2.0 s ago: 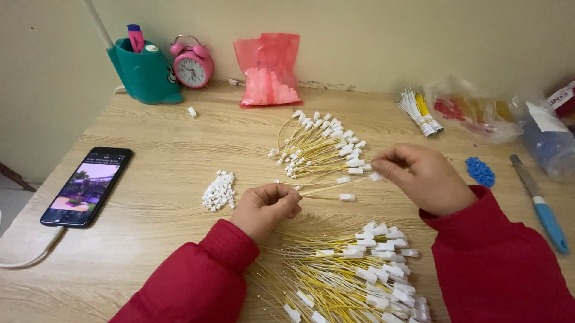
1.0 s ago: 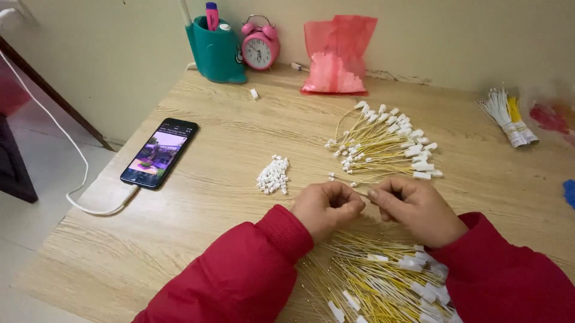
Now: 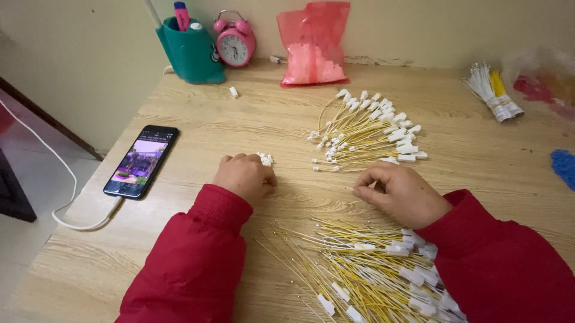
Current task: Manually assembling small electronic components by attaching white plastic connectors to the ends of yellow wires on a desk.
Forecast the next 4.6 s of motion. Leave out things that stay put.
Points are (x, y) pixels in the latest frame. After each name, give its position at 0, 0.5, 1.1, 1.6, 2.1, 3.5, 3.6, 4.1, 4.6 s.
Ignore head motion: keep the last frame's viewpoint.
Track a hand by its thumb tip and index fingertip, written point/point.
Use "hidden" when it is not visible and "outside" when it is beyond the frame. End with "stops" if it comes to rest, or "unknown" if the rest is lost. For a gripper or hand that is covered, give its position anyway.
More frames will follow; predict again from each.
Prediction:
yellow and white wire with white plug: (358, 189) (372, 182) (373, 175) (382, 181) (380, 184) (368, 179) (369, 179) (362, 177) (367, 175)
small white connector: hidden (337, 163) (345, 172) (350, 175) (352, 179) (351, 182) (351, 180) (341, 174) (346, 175)
left hand: (271, 187)/(271, 186) (335, 168)/(337, 155) (343, 173)/(346, 166) (348, 178)/(351, 169) (349, 180)/(349, 166) (350, 184)/(344, 165) (349, 181)/(342, 160) (339, 173)/(332, 158) (342, 175)/(337, 159)
right hand: (359, 191)/(357, 191) (365, 182)/(360, 181) (367, 178)/(363, 177) (368, 178)/(367, 178) (368, 178)/(372, 184) (361, 182)/(363, 184) (362, 178)/(361, 180) (354, 181)/(354, 179) (362, 175)/(364, 178)

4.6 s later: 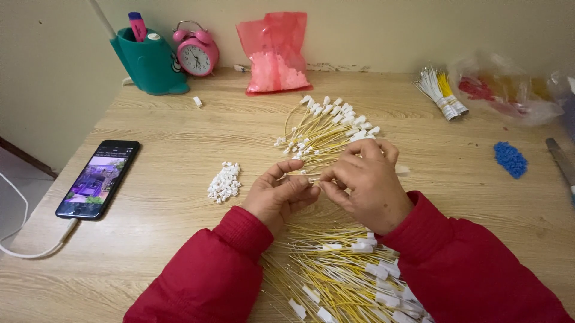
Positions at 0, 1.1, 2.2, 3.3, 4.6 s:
yellow and white wire with white plug: hidden hidden hidden (339, 231) (360, 186)
left hand: (307, 181)/(301, 165) (306, 182)/(302, 167) (310, 185)/(303, 170) (316, 191)/(315, 176) (309, 191)/(307, 200)
right hand: (324, 180)/(326, 182) (325, 181)/(327, 184) (322, 182)/(325, 184) (374, 246)/(378, 229) (401, 192)/(405, 179)

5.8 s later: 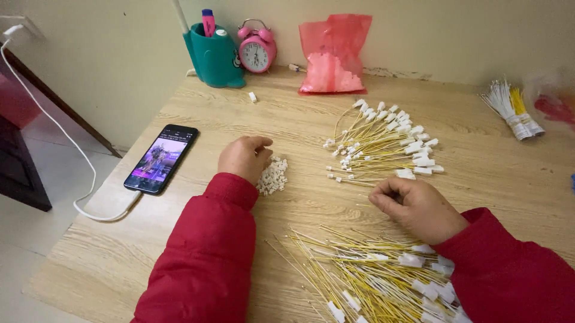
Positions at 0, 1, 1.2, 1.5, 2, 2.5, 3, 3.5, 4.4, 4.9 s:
yellow and white wire with white plug: (374, 196) (390, 192) (389, 193) (391, 192) (390, 193) (390, 194) (383, 196) (377, 185) (368, 185) (371, 186)
small white connector: hidden (357, 180) (360, 184) (360, 185) (362, 189) (362, 190) (364, 192) (354, 182) stops
left hand: (267, 152)/(269, 145) (356, 186)/(354, 174) (361, 189)/(360, 178) (359, 188)/(360, 179) (360, 190)/(363, 182) (359, 191)/(363, 182) (362, 193)/(363, 185) (352, 182)/(355, 176) stops
right hand: (374, 198)/(372, 199) (382, 194)/(378, 191) (382, 193)/(378, 189) (384, 192)/(381, 187) (384, 188)/(381, 189) (385, 189)/(382, 190) (377, 193)/(376, 193) (375, 201)/(373, 199) (363, 200)/(365, 198) (372, 188)/(367, 188)

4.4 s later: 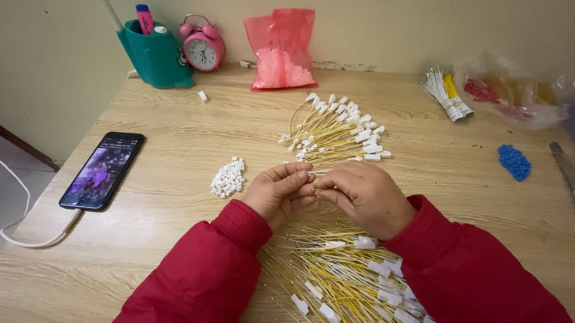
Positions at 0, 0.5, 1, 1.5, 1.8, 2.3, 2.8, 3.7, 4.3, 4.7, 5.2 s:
yellow and white wire with white plug: hidden hidden hidden hidden hidden (330, 242) (330, 242) (345, 204) (355, 188) (337, 180) (326, 176)
left hand: (305, 175)/(309, 169) (307, 176)/(310, 169) (310, 180)/(310, 168) (311, 181)/(310, 166) (312, 183)/(310, 169) (314, 182)/(309, 167) (301, 171)/(292, 147) (341, 206)/(342, 214) (318, 191)/(318, 195) stops
right hand: (316, 192)/(317, 190) (323, 180)/(319, 180) (329, 178)/(328, 182) (332, 178)/(332, 184) (330, 179)/(330, 184) (326, 180)/(325, 180) (362, 221)/(361, 213) (369, 205)/(362, 195) (400, 193)/(397, 180) (331, 187)/(332, 178) (335, 169)/(330, 176)

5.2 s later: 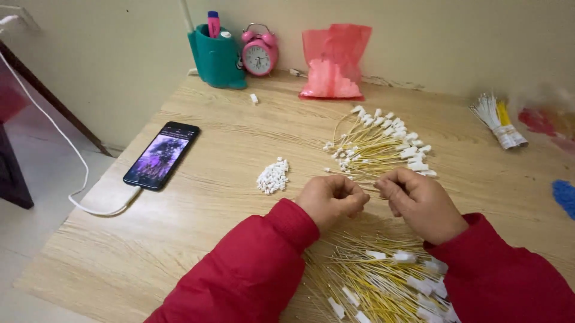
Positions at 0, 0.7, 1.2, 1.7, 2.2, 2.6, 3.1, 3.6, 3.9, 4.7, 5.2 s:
yellow and white wire with white plug: (373, 188) (373, 199) (378, 197) (388, 192) (390, 193) (392, 189) (392, 190) (389, 194) (388, 194) (384, 193) (379, 189)
left hand: (367, 203)/(365, 201) (278, 156)/(280, 154) (276, 158)/(280, 156) (338, 167)/(338, 161) (355, 179)/(364, 177) (357, 182)/(366, 178) (356, 183)/(366, 178) (358, 187)/(365, 181) (358, 187)/(365, 182) (363, 186)/(364, 184) (353, 181)/(357, 180)
right hand: (384, 181)/(377, 187) (369, 202)/(364, 199) (371, 200)/(367, 196) (380, 189)/(375, 184) (381, 188)/(380, 186) (385, 186)/(383, 186) (386, 184)/(384, 187) (385, 188)/(382, 191) (380, 189)/(378, 190) (377, 190)/(375, 189) (376, 189)/(373, 186)

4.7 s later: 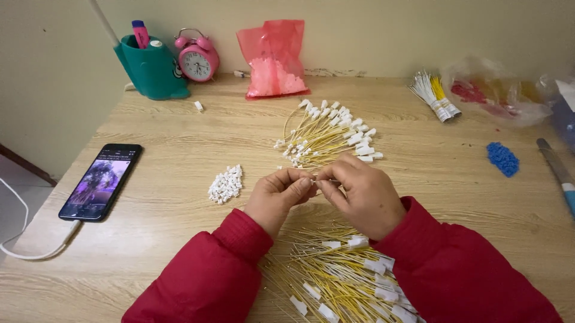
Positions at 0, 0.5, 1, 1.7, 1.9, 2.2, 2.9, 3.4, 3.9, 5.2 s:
yellow and white wire with white plug: hidden hidden hidden (323, 242) (323, 242) (323, 242) (323, 242) (320, 239) (338, 211) (316, 192)
left hand: (311, 179)/(314, 176) (301, 175)/(306, 174) (302, 177)/(304, 172) (303, 180)/(304, 169) (304, 180)/(304, 169) (307, 182)/(306, 171) (297, 177)/(291, 169) (318, 185)/(326, 189) (333, 215)/(334, 213) (315, 198)/(317, 196)
right hand: (320, 182)/(319, 181) (316, 181)/(313, 179) (316, 187)/(319, 185) (323, 175)/(326, 182) (324, 176)/(325, 180) (322, 179)/(324, 182) (345, 231)/(347, 219) (362, 228)/(367, 216) (372, 204)/(377, 193) (316, 198)/(319, 193)

